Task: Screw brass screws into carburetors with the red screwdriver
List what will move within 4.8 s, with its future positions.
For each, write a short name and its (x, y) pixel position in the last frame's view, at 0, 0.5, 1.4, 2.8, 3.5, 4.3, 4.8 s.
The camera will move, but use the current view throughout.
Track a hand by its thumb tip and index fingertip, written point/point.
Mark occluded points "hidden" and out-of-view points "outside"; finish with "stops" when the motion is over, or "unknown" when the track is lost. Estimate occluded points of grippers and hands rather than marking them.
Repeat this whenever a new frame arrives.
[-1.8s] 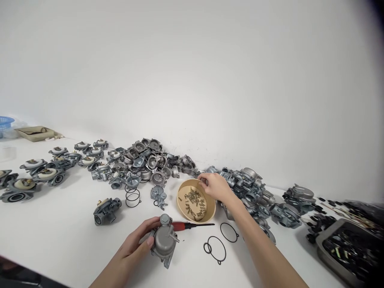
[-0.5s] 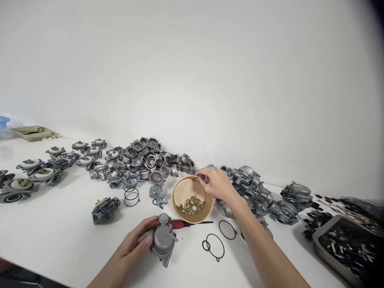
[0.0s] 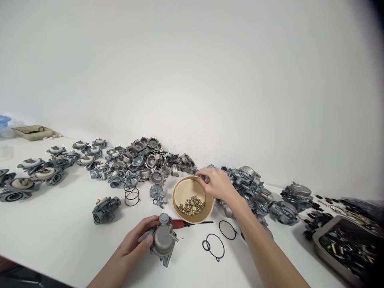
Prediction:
small brass screw: hidden hidden hidden hidden (189, 206) (190, 203) (173, 237)
left hand: (151, 230)/(160, 218) (151, 232)/(159, 218) (151, 232)/(159, 218) (156, 241)/(153, 247) (155, 241)/(152, 246) (153, 237)/(153, 241) (153, 236)/(153, 242)
right hand: (199, 178)/(195, 178) (198, 180)/(195, 180) (198, 182)/(194, 180) (196, 209)/(190, 211) (192, 208)/(189, 208) (192, 203)/(188, 206) (181, 233)/(174, 239)

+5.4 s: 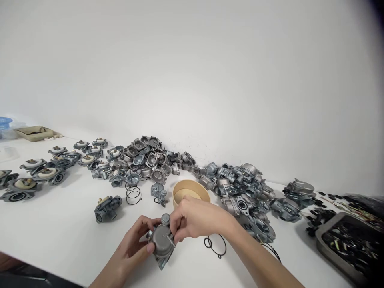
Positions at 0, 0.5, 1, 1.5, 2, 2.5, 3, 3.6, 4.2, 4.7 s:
grey carburetor with metal cover: (163, 241) (159, 242) (155, 243) (156, 242) (158, 242) stops
red-handled screwdriver: (186, 224) (186, 224) (190, 212) (177, 210) (172, 213) (173, 217) (173, 217) (177, 216) stops
left hand: (155, 239)/(154, 233) (162, 258)/(162, 226) (158, 259)/(160, 229) (159, 253)/(160, 226) (159, 254)/(159, 225) (159, 252)/(158, 224) (160, 253)/(158, 224) (161, 253)/(159, 224) (160, 255)/(160, 225) (161, 255)/(161, 226)
right hand: (176, 242)/(173, 242) (180, 224)/(179, 232) (182, 213)/(174, 205) (178, 203)/(170, 189) (171, 205)/(162, 192) (173, 217)/(162, 203) (169, 222)/(159, 205) (171, 226)/(161, 202) (171, 225)/(159, 195) (178, 219)/(159, 203)

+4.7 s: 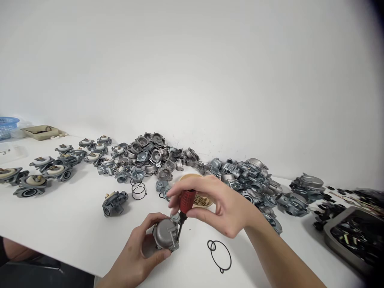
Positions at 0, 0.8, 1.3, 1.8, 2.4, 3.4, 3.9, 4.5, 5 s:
grey carburetor with metal cover: (166, 234) (170, 237) (168, 239) (165, 236) (166, 244) stops
red-handled screwdriver: (185, 210) (221, 225) (219, 229) (217, 228) (215, 221) (214, 220) (212, 219) stops
left hand: (168, 247)/(167, 220) (172, 251)/(174, 223) (169, 252)/(173, 223) (169, 245)/(172, 221) (168, 251)/(170, 229) (169, 253)/(170, 229) (166, 253)/(170, 226) (167, 254)/(168, 229) (165, 252)/(167, 228)
right hand: (185, 212)/(166, 196) (224, 227)/(228, 216) (224, 230)/(223, 226) (220, 230)/(220, 226) (222, 221)/(221, 217) (221, 221)/(220, 218) (219, 222)/(217, 218) stops

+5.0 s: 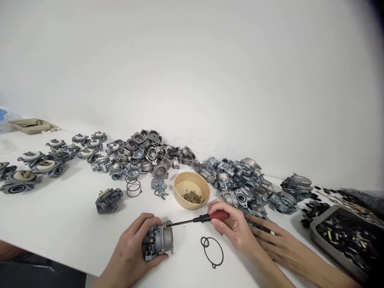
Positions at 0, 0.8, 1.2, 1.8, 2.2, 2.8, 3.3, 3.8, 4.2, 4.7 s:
red-handled screwdriver: (205, 218) (203, 219) (203, 220) (203, 220) (203, 220) (201, 220) (203, 224) (197, 221) (198, 215) (189, 213)
right hand: (211, 216)/(208, 215) (212, 214)/(208, 214) (212, 211)/(207, 219) (211, 214)/(207, 218) (212, 211)/(206, 217) (209, 218)/(207, 217) (209, 224)/(208, 222) (204, 217)/(205, 220) (201, 217)/(199, 215) (180, 249)/(179, 215)

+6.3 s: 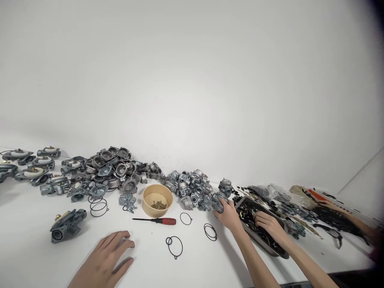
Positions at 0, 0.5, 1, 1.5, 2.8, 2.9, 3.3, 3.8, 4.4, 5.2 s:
tan paper bowl of brass screws: (157, 200) (157, 200) (157, 200) (157, 200) (157, 200) (157, 200) (160, 202) (161, 205) (156, 209) (161, 204)
open carburetor with cream float: (68, 226) (68, 226) (68, 226) (69, 225) (130, 240) stops
right hand: (215, 209)/(218, 198) (192, 197)/(189, 193) (178, 210)/(176, 211) (171, 221)/(166, 220) (174, 217)/(174, 214) (174, 205)/(174, 203) (170, 204)/(170, 192) (172, 207)/(175, 191) (164, 214)/(163, 217) (168, 208)/(166, 209)

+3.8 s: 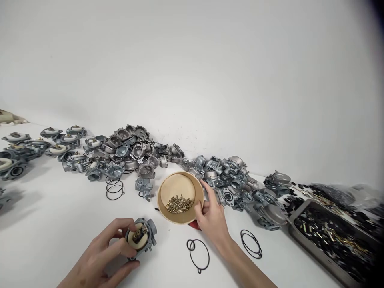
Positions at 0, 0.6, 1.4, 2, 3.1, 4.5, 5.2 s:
tan paper bowl of brass screws: (181, 198) (174, 203) (181, 196) (182, 195) (180, 193) (176, 193) (174, 194)
right hand: (196, 203)/(200, 181) (185, 210)/(183, 212) (191, 202)/(188, 202) (187, 209)/(184, 209) (195, 190)/(199, 195) (183, 178)/(178, 173) (174, 191)/(167, 194)

